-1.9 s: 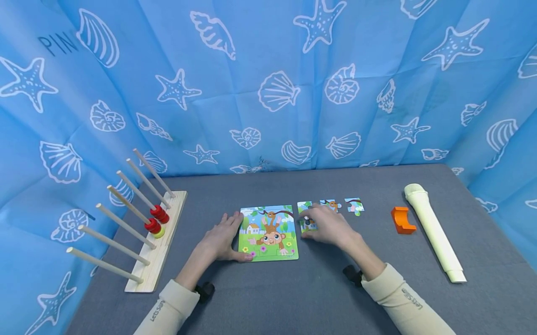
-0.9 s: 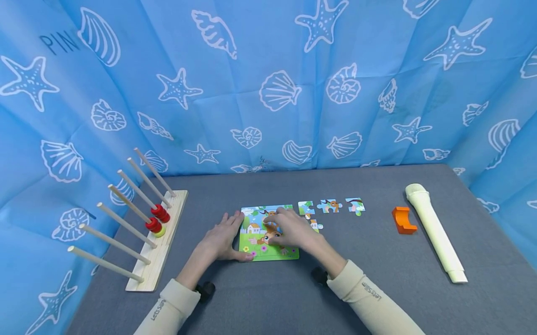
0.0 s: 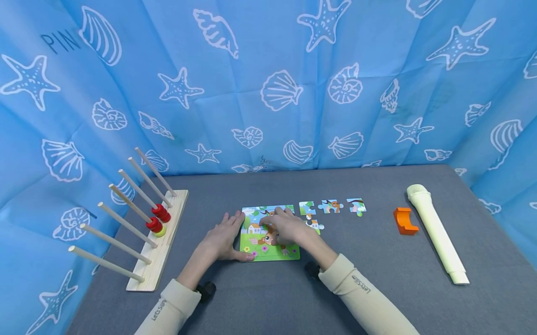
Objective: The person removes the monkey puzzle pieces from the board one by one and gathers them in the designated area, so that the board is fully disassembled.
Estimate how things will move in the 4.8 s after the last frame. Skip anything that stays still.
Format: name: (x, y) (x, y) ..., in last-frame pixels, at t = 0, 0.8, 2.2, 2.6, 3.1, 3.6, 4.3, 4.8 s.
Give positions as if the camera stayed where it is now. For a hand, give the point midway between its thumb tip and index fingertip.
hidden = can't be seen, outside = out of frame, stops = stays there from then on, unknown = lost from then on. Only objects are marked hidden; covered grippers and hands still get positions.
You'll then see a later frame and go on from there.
monkey face jigsaw piece: (267, 234) (268, 233) (270, 233) (272, 233) (290, 232) (320, 230) (336, 227) (336, 226)
right hand: (270, 235) (271, 234) (270, 230) (273, 230) (292, 232) (323, 230) (335, 228) (334, 229)

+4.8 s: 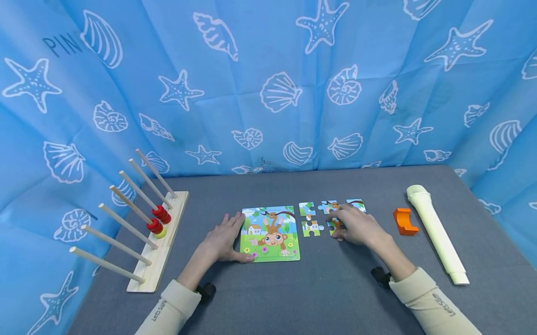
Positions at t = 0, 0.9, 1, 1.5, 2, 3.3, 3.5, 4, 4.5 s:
right hand: (333, 230) (325, 225) (322, 224) (304, 227) (283, 235) (285, 234) (286, 234) (286, 231) (299, 228)

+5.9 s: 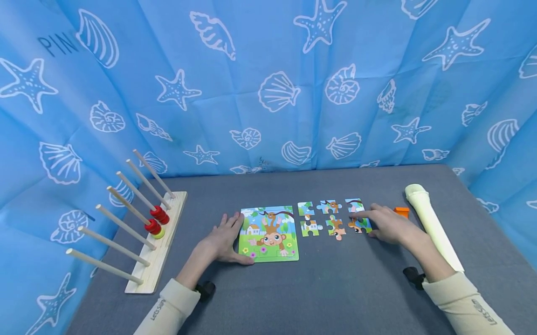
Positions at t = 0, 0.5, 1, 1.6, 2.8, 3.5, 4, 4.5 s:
right hand: (365, 228) (365, 227) (347, 218) (299, 227) (252, 256) stops

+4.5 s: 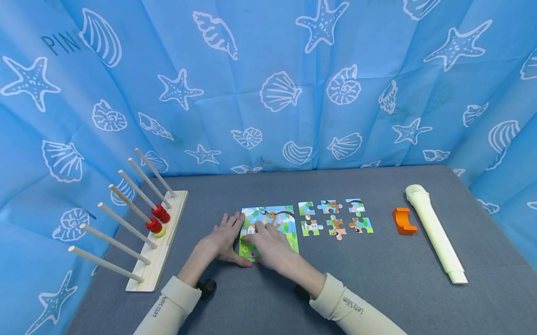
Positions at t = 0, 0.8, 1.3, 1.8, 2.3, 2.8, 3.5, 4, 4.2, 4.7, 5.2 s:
green flower jigsaw corner piece: (250, 248) (257, 246) (290, 246) (316, 252) stops
right hand: (252, 252) (260, 245) (294, 249) (319, 254) (318, 256) (318, 257) (306, 253) (282, 251) (273, 252) (269, 254) (269, 254)

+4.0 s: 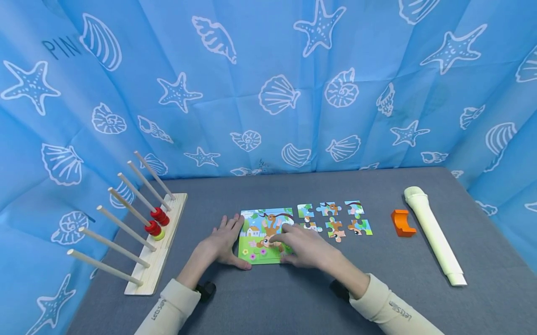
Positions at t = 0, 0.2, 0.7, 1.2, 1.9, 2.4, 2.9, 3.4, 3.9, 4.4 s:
monkey chin and grass jigsaw piece: (268, 252) (268, 252) (268, 252) (268, 252) (268, 251) (268, 251) (274, 250) (305, 250) (339, 250) (341, 253)
right hand: (281, 253) (272, 254) (268, 256) (268, 257) (269, 258) (269, 256) (276, 254) (308, 252) (340, 254) (342, 256)

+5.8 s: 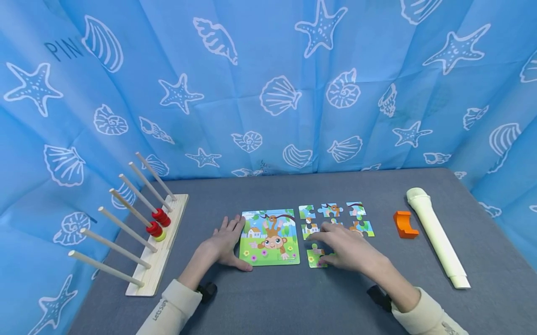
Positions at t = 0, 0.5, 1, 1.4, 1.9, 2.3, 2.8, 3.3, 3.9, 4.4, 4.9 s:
monkey ear jigsaw corner piece: (288, 251) (288, 251) (288, 251) (287, 252) (288, 253) (288, 252) (287, 250) (286, 251) (287, 250) (309, 250) (352, 253)
right hand: (318, 254) (298, 255) (290, 256) (288, 257) (288, 257) (288, 257) (289, 255) (289, 254) (290, 252) (312, 252) (354, 257)

